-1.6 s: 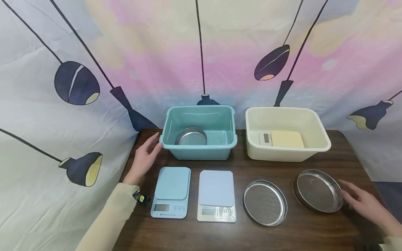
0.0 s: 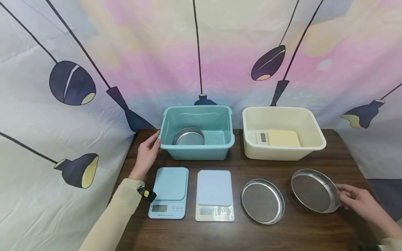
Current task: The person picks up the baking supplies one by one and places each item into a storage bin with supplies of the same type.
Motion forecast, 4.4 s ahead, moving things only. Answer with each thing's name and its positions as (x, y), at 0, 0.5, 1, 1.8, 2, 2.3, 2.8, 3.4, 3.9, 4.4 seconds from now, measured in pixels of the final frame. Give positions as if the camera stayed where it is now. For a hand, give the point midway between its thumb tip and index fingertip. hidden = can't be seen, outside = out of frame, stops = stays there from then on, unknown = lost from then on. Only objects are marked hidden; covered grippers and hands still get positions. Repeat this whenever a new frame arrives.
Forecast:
round metal sieve: (315, 191) (312, 189) (308, 184) (297, 172) (295, 167) (288, 159) (274, 148) (261, 136) (248, 129) (235, 124)
right hand: (334, 190) (330, 187) (324, 180) (313, 164) (311, 158) (305, 149) (288, 137) (273, 124) (261, 116) (246, 110)

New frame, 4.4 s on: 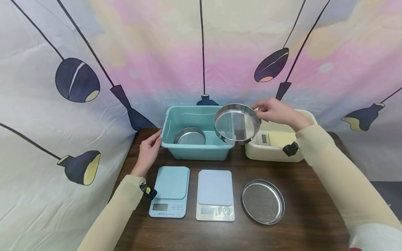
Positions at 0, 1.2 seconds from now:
round metal sieve: (237, 124) (209, 112)
right hand: (249, 111) (220, 101)

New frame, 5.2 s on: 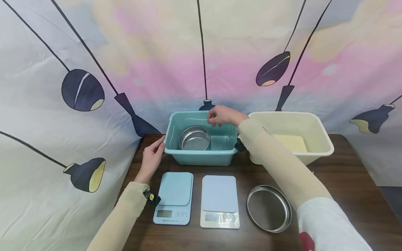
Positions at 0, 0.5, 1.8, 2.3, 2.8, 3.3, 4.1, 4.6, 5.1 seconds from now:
right hand: (203, 122) (211, 123) (238, 133) (250, 144) (264, 158) (273, 172) (281, 185) (282, 190) (280, 196)

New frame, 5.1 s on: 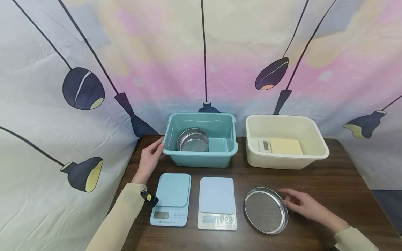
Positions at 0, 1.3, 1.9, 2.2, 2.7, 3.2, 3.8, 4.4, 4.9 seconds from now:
round metal sieve: (266, 210) (265, 210) (266, 208) (266, 203) (263, 195) (261, 185) (257, 172) (252, 154) (243, 141)
right hand: (276, 198) (275, 202) (277, 199) (277, 194) (275, 186) (272, 177) (269, 162) (264, 145) (255, 131)

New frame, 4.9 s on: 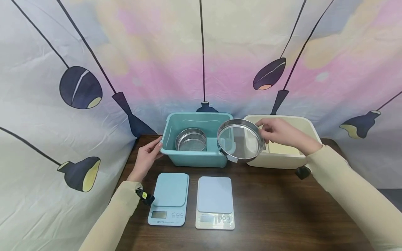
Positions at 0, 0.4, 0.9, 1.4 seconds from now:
round metal sieve: (241, 141) (231, 132) (219, 127) (211, 125)
right hand: (253, 131) (243, 123) (230, 117) (222, 115)

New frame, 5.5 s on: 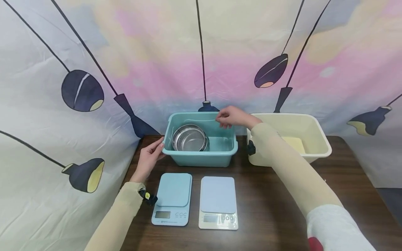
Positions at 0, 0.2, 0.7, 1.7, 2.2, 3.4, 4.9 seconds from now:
left hand: (158, 141) (158, 141) (158, 140) (158, 140) (158, 140) (157, 148) (200, 198)
right hand: (212, 121) (217, 120) (236, 123) (282, 135) (311, 142) (324, 147) (324, 147)

